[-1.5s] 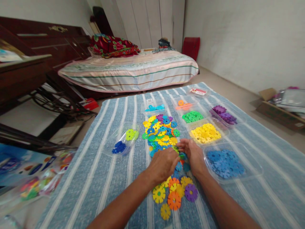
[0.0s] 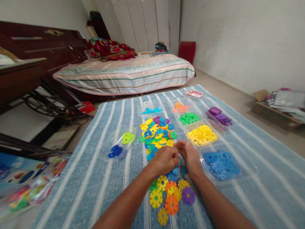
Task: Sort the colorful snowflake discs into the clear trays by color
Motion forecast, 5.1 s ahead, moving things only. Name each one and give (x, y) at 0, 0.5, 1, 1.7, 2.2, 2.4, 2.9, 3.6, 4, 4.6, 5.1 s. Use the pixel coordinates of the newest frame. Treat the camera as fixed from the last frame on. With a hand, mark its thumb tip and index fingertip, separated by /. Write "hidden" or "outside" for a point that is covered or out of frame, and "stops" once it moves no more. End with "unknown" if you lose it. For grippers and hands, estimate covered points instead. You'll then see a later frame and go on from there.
teal snowflake disc: (176, 170) (176, 170) (176, 170) (179, 170) (181, 170) (182, 170) (149, 111) hidden hidden hidden hidden
dark blue snowflake disc: (165, 170) (165, 170) (165, 170) (165, 170) (165, 170) (165, 170) (165, 170) (165, 170) (165, 170) (149, 158) (135, 148)
left hand: (177, 162)/(176, 165) (167, 149)/(167, 151) (161, 136)/(161, 138) (176, 172)/(177, 174) (182, 172)/(184, 172) (179, 172)/(180, 173) (150, 109)/(148, 108) (158, 179)/(159, 182) (167, 177)/(165, 172) (166, 170)/(166, 175) (134, 150)/(135, 155)

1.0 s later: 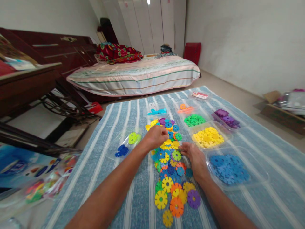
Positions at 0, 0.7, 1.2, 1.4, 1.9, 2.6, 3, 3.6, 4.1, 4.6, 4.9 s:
teal snowflake disc: (181, 171) (184, 172) (187, 172) (188, 172) (155, 112) hidden hidden hidden hidden hidden hidden
dark blue snowflake disc: (171, 170) (171, 170) (171, 170) (171, 170) (171, 170) (171, 170) (171, 170) (154, 158) (141, 148) (125, 153) hidden
left hand: (167, 137)/(167, 139) (181, 174)/(182, 175) (187, 174)/(189, 174) (184, 174)/(185, 175) (155, 110)/(154, 109) (163, 179)/(164, 183) (172, 178)/(170, 173) (171, 171)/(171, 176) (141, 150)/(141, 155) (127, 149)/(125, 154) (160, 162)/(160, 166)

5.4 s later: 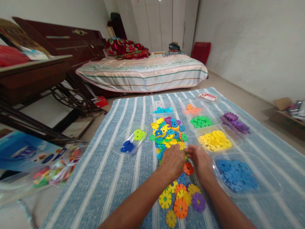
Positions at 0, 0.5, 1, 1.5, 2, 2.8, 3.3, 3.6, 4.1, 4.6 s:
lime green snowflake disc: (184, 155) (185, 154) (184, 155) (184, 153) (183, 153) (139, 133) hidden hidden hidden hidden
small purple snowflake disc: hidden hidden hidden hidden (183, 160) (183, 160) (183, 160) (184, 157) (181, 144) (235, 115)
left hand: (183, 160)/(183, 158) (182, 160)/(183, 161) (183, 160)/(181, 161) (180, 158)/(181, 159) (179, 153)/(180, 157) (134, 133)/(137, 133) (177, 157)/(176, 158) (182, 161)/(181, 157) (179, 140)/(178, 142) (232, 117)/(232, 118)

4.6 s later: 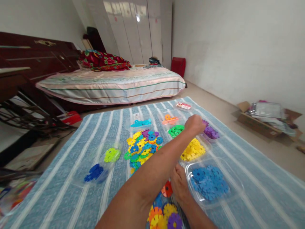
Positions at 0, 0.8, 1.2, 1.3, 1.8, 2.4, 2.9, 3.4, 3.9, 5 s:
large purple snowflake disc: (175, 222) (175, 222) (175, 222) (175, 222) (175, 222) (175, 222) (175, 222) (175, 222) (180, 228) (174, 202)
blue snowflake disc: hidden (157, 201) (157, 201) (157, 201) (159, 205) (153, 203) (156, 206) (201, 188) hidden hidden
left hand: (202, 127)/(203, 128) (134, 205)/(135, 210) (144, 211)/(143, 215) (145, 212)/(143, 215) (142, 221)/(143, 218) outside/(145, 216) outside/(145, 216) (138, 223)/(144, 216) (140, 217)/(144, 217) (139, 214)/(142, 219)
right hand: (170, 162)/(163, 167) (167, 170)/(163, 170) (165, 172)/(162, 173) (165, 173)/(162, 174) (155, 205)/(150, 201) (153, 208)/(148, 198) (154, 210)/(151, 204) (195, 186)/(200, 181) outside/(175, 221) (173, 199)/(176, 203)

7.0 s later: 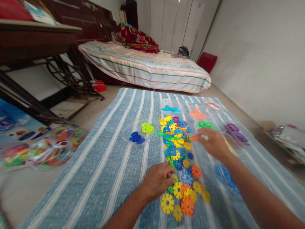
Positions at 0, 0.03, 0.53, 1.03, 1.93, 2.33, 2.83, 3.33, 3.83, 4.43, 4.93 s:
orange snowflake disc: (193, 138) (196, 130) (201, 108) (197, 111) hidden hidden hidden hidden hidden hidden hidden
yellow snowflake disc: (206, 197) (206, 197) (206, 197) (206, 197) (206, 197) (206, 197) (206, 197) (206, 197) (206, 197) (206, 194) (213, 171)
left hand: (171, 180)/(173, 179) (171, 180)/(174, 179) (170, 180)/(173, 180) (171, 179)/(173, 180) (173, 174)/(174, 176) stops
right hand: (198, 135)/(198, 137) (200, 128)/(200, 130) (202, 106)/(204, 109) (200, 108)/(201, 111) (193, 206)/(189, 188) (197, 200)/(194, 194) (208, 179)/(208, 182) (200, 188)/(201, 186) (204, 183)/(205, 189) (210, 198)/(204, 194) (210, 199)/(208, 202)

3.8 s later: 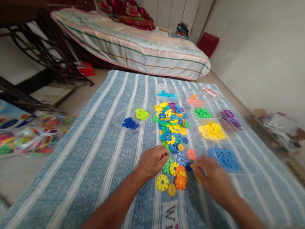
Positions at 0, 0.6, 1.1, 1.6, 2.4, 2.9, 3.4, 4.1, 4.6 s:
yellow snowflake disc: (198, 177) (197, 174) (206, 154) (215, 132) hidden hidden hidden hidden hidden
blue snowflake disc: hidden hidden (195, 171) (195, 171) (195, 167) (195, 170) (216, 157) hidden hidden
dark blue snowflake disc: (189, 167) (189, 167) (189, 167) (189, 167) (189, 167) (189, 167) (189, 167) (189, 165) (186, 162)
right hand: (196, 164)/(196, 169) (201, 177)/(195, 173) (200, 178)/(199, 180) (213, 145)/(215, 141) (201, 169)/(197, 173) (200, 166)/(198, 175) (215, 168)/(212, 163) (194, 171)/(189, 172) (184, 163)/(185, 157)

